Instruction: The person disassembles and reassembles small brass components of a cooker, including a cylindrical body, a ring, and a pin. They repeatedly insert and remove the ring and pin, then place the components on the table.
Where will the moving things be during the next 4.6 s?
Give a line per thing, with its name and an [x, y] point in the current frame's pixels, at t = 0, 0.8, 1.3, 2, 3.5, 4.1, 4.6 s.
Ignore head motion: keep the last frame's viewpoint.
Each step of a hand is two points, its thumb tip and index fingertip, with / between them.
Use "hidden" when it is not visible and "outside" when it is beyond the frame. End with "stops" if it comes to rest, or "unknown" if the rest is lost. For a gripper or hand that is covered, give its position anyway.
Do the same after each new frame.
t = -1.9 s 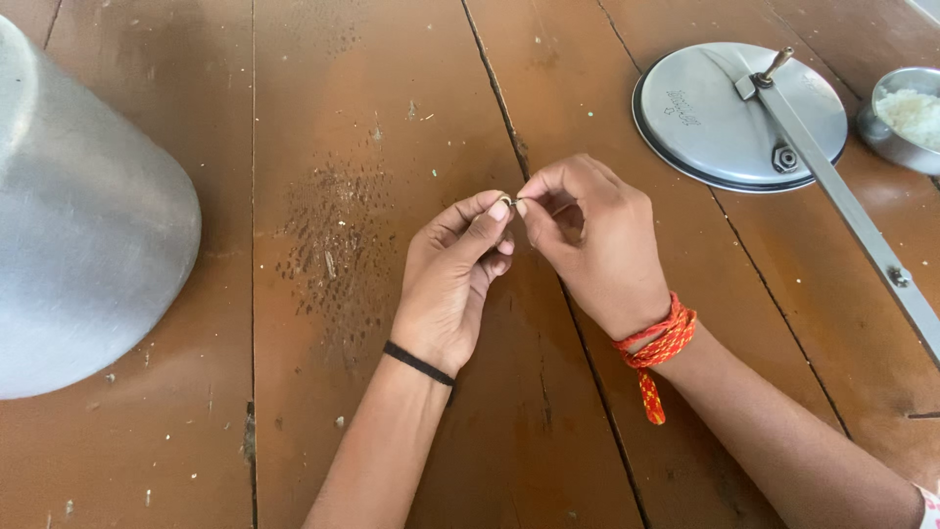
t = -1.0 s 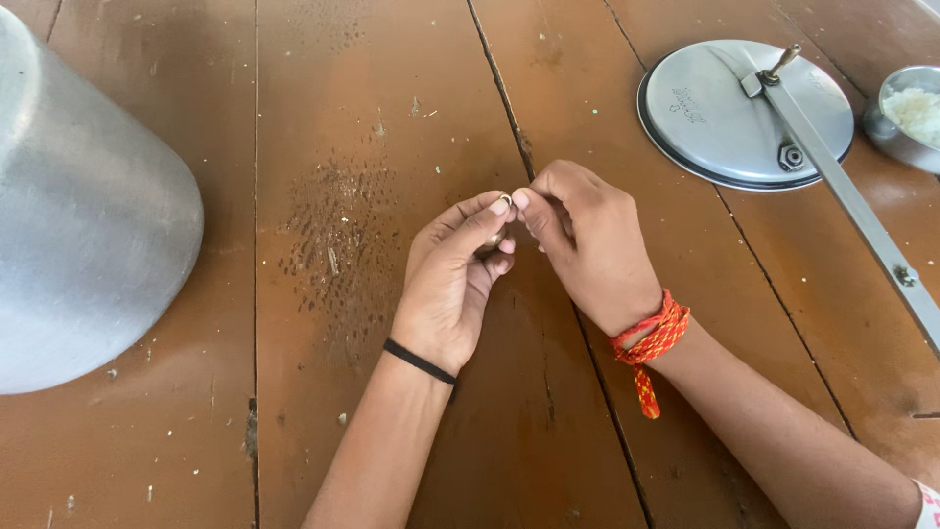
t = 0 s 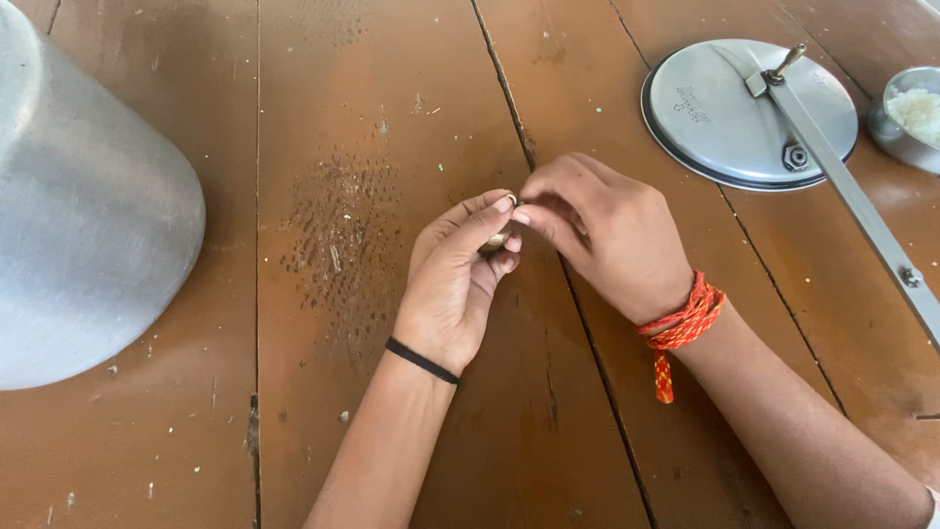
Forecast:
brass cylindrical body: [495, 241] [497, 242] [497, 241] [502, 240] hidden hidden [506, 218]
small brass ring: [511, 200] [512, 199] [513, 199] [517, 197] hidden hidden [533, 180]
small metal pin: [520, 203] [522, 203] [523, 202] [526, 197] hidden hidden [527, 185]
left hand: [502, 204]/[508, 201] [504, 205]/[505, 200] [503, 206]/[504, 200] [509, 206]/[507, 201] [501, 207]/[528, 172] [506, 202]/[525, 166] [487, 193]/[510, 196]
right hand: [520, 212]/[538, 195] [522, 206]/[543, 195] [525, 208]/[541, 190] [533, 203]/[545, 190] [536, 203]/[528, 186] [532, 197]/[528, 194] [553, 182]/[537, 175]

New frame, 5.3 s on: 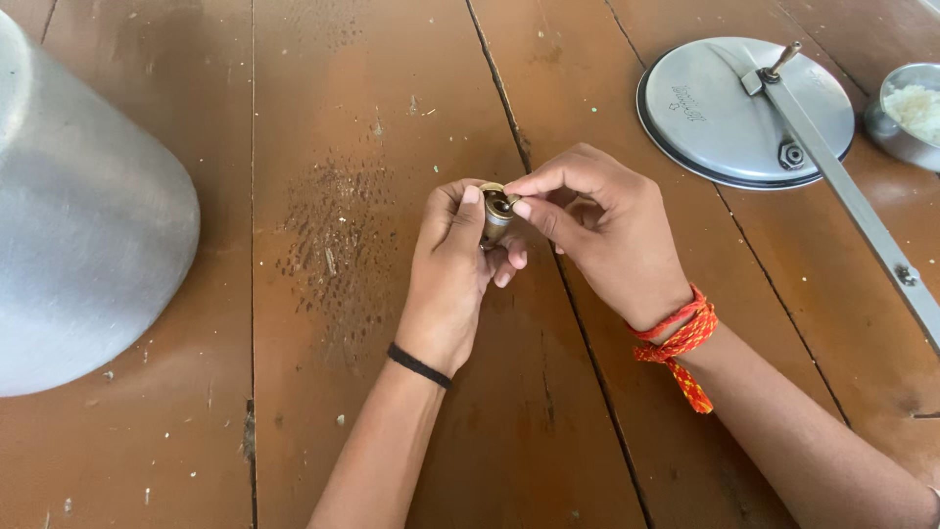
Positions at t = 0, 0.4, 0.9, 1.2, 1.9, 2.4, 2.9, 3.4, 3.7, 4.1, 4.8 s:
brass cylindrical body: [495, 217] [499, 219] [489, 217] [495, 217] [478, 220] [471, 223] [464, 226] hidden hidden hidden hidden
small brass ring: [510, 200] [510, 206] [530, 185] [546, 170] [530, 197] [512, 200] [512, 212] [500, 210] [502, 210] stops
small metal pin: hidden hidden [524, 192] [540, 174] [525, 200] hidden hidden hidden hidden hidden hidden
left hand: [466, 188]/[494, 195] [471, 185]/[498, 194] [457, 182]/[482, 184] [465, 184]/[480, 187] [517, 195]/[520, 212] [496, 197]/[504, 225] [496, 195]/[504, 230] [488, 196]/[503, 239] [492, 199]/[503, 240] [494, 199]/[506, 242] [494, 199]/[496, 225]
right hand: [524, 206]/[516, 189] [525, 210]/[514, 191] [543, 188]/[530, 177] [568, 174]/[551, 163] [549, 188]/[533, 179] [538, 195]/[514, 195] [527, 188]/[510, 204] [512, 213]/[508, 205] [511, 213]/[504, 216] [516, 207]/[508, 211] [516, 219]/[512, 206]

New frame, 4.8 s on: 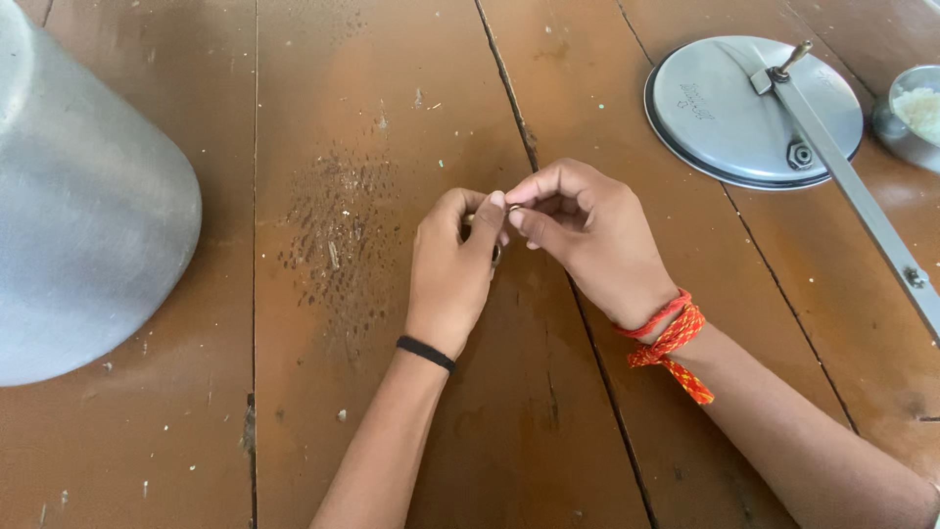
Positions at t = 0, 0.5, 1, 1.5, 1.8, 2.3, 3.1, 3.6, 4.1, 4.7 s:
brass cylindrical body: hidden [501, 263] [442, 279] [420, 296] [430, 293] [437, 290] [451, 261] [457, 261] [452, 237] [457, 223]
round brass cap: hidden hidden hidden [420, 274] hidden hidden hidden hidden hidden [441, 202]
small brass ring: [513, 207] [492, 215] [471, 223] [450, 230] [465, 208] [463, 216] [505, 210] [512, 226] stops
small metal pin: hidden hidden hidden hidden [460, 207] [460, 212] [474, 194] [484, 199] hidden hidden
left hand: [498, 197]/[499, 223] [506, 199]/[512, 223] [440, 216]/[462, 243] [420, 231]/[437, 270] [438, 224]/[453, 225] [444, 212]/[461, 242] [461, 191]/[480, 214] [473, 191]/[487, 222] [442, 188]/[470, 205] [426, 178]/[463, 182]
right hand: [520, 216]/[516, 204] [526, 210]/[523, 193] [488, 217]/[483, 196] [475, 220]/[475, 206] [476, 211]/[476, 190] [472, 217]/[472, 199] [515, 222]/[508, 201] [518, 206]/[501, 180] [533, 214]/[525, 207] [516, 217]/[511, 178]

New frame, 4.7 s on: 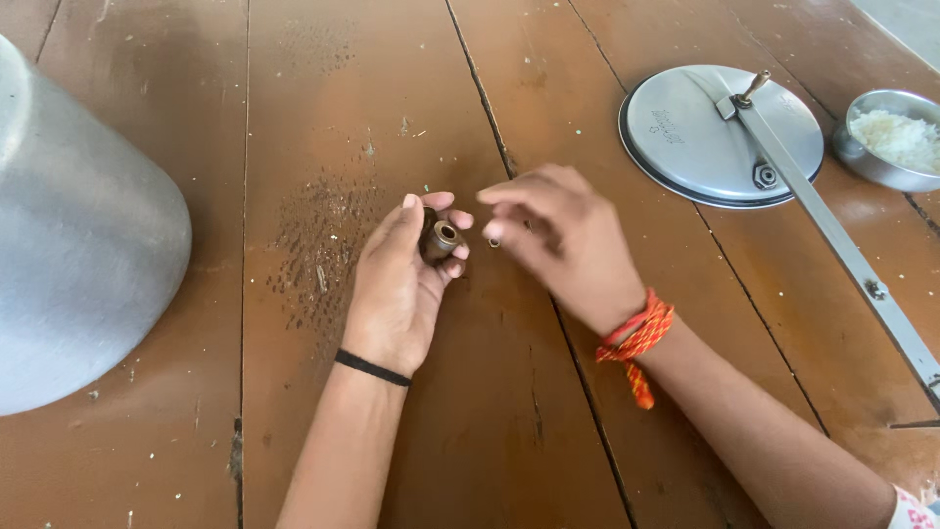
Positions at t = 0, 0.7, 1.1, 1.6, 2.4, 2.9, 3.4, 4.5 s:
brass cylindrical body: [441, 240] [428, 230] [421, 230] [414, 229] [469, 224] [486, 208] [487, 217] hidden
round brass cap: [426, 220] hidden hidden hidden hidden [453, 213] [478, 199] [471, 200]
left hand: [411, 198]/[446, 202] [411, 197]/[440, 184] [407, 199]/[434, 185] [397, 201]/[421, 182] [440, 209]/[469, 190] [441, 196]/[475, 182] [463, 209]/[480, 188] [482, 224]/[476, 195]
right hand: [495, 233]/[489, 197] [536, 236]/[532, 221] [525, 227]/[527, 221] [478, 274]/[470, 256] [469, 254]/[473, 206] [499, 231]/[494, 199] [494, 239]/[501, 200] [504, 225]/[498, 192]

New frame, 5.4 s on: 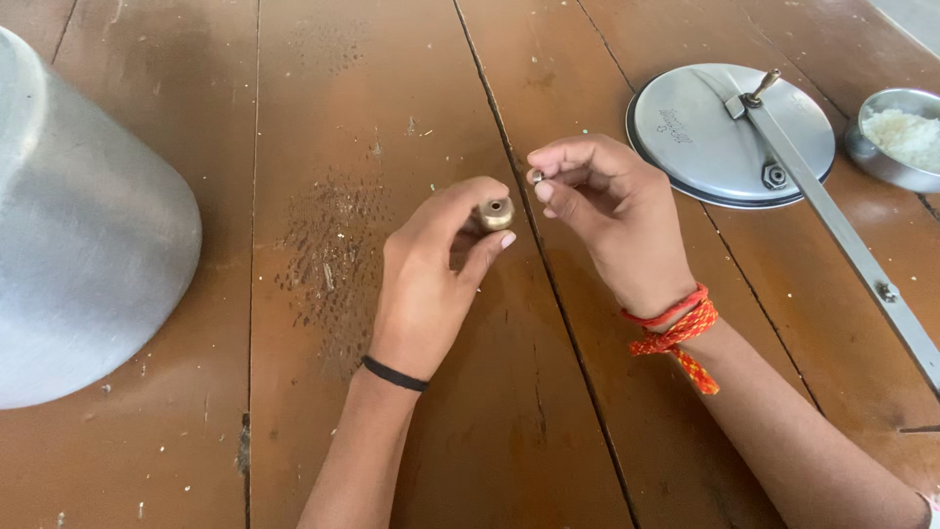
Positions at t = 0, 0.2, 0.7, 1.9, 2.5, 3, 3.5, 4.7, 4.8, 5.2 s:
brass cylindrical body: hidden hidden hidden [521, 215] [493, 204] [492, 204] [487, 208] [508, 218] [514, 215] [519, 210]
round brass cap: [495, 212] [496, 210] [491, 210] [498, 222] [458, 199] [456, 198] [457, 202] [487, 221] [498, 213] [501, 204]
small brass ring: [536, 176] [538, 174] [523, 195] [528, 193] [546, 177] [552, 172] hidden hidden hidden hidden
left hand: [508, 235]/[501, 189] [508, 232]/[500, 194] [502, 235]/[481, 194] [516, 236]/[489, 196] [483, 210]/[474, 187] [476, 201]/[475, 190] [459, 200]/[481, 209] [520, 234]/[479, 218] [520, 235]/[489, 211] [512, 230]/[495, 169]
right hand: [542, 192]/[534, 169] [545, 185]/[539, 167] [528, 209]/[519, 192] [540, 206]/[527, 184] [565, 183]/[548, 170] [573, 177]/[549, 156] [564, 189]/[531, 178] [535, 211]/[520, 231] [539, 206]/[523, 224] [545, 195]/[520, 219]

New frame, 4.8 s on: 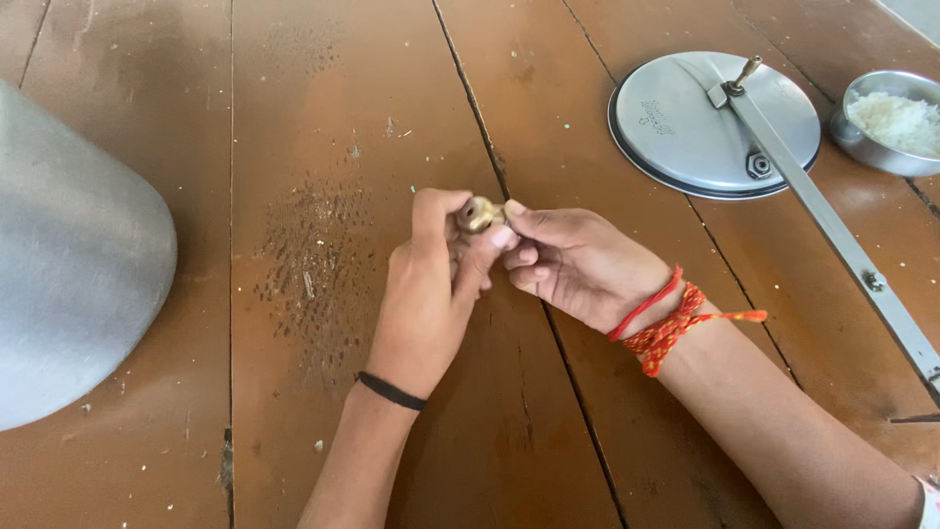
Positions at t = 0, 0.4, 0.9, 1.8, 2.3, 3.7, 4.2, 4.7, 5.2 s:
brass cylindrical body: [493, 216] [496, 211] [499, 216] [470, 213] hidden hidden hidden hidden hidden
round brass cap: [477, 215] [477, 206] [484, 208] [470, 203] [491, 209] [494, 217] [496, 217] stops
small brass ring: hidden hidden hidden hidden [504, 195] [496, 216] [504, 206] [500, 208] [502, 214]
left hand: [500, 236]/[468, 213] [490, 232]/[469, 171] [483, 232]/[484, 170] [477, 228]/[470, 167] [492, 238]/[479, 194] [498, 244]/[484, 189] [496, 244]/[480, 185] [500, 242]/[484, 188] [503, 245]/[490, 190]
right hand: [518, 206]/[503, 225] [523, 194]/[498, 220] [519, 198]/[492, 221] [532, 215]/[497, 220] [513, 205]/[503, 185] [510, 231]/[491, 197] [519, 218]/[505, 193] [517, 220]/[501, 197] [521, 223]/[499, 197]

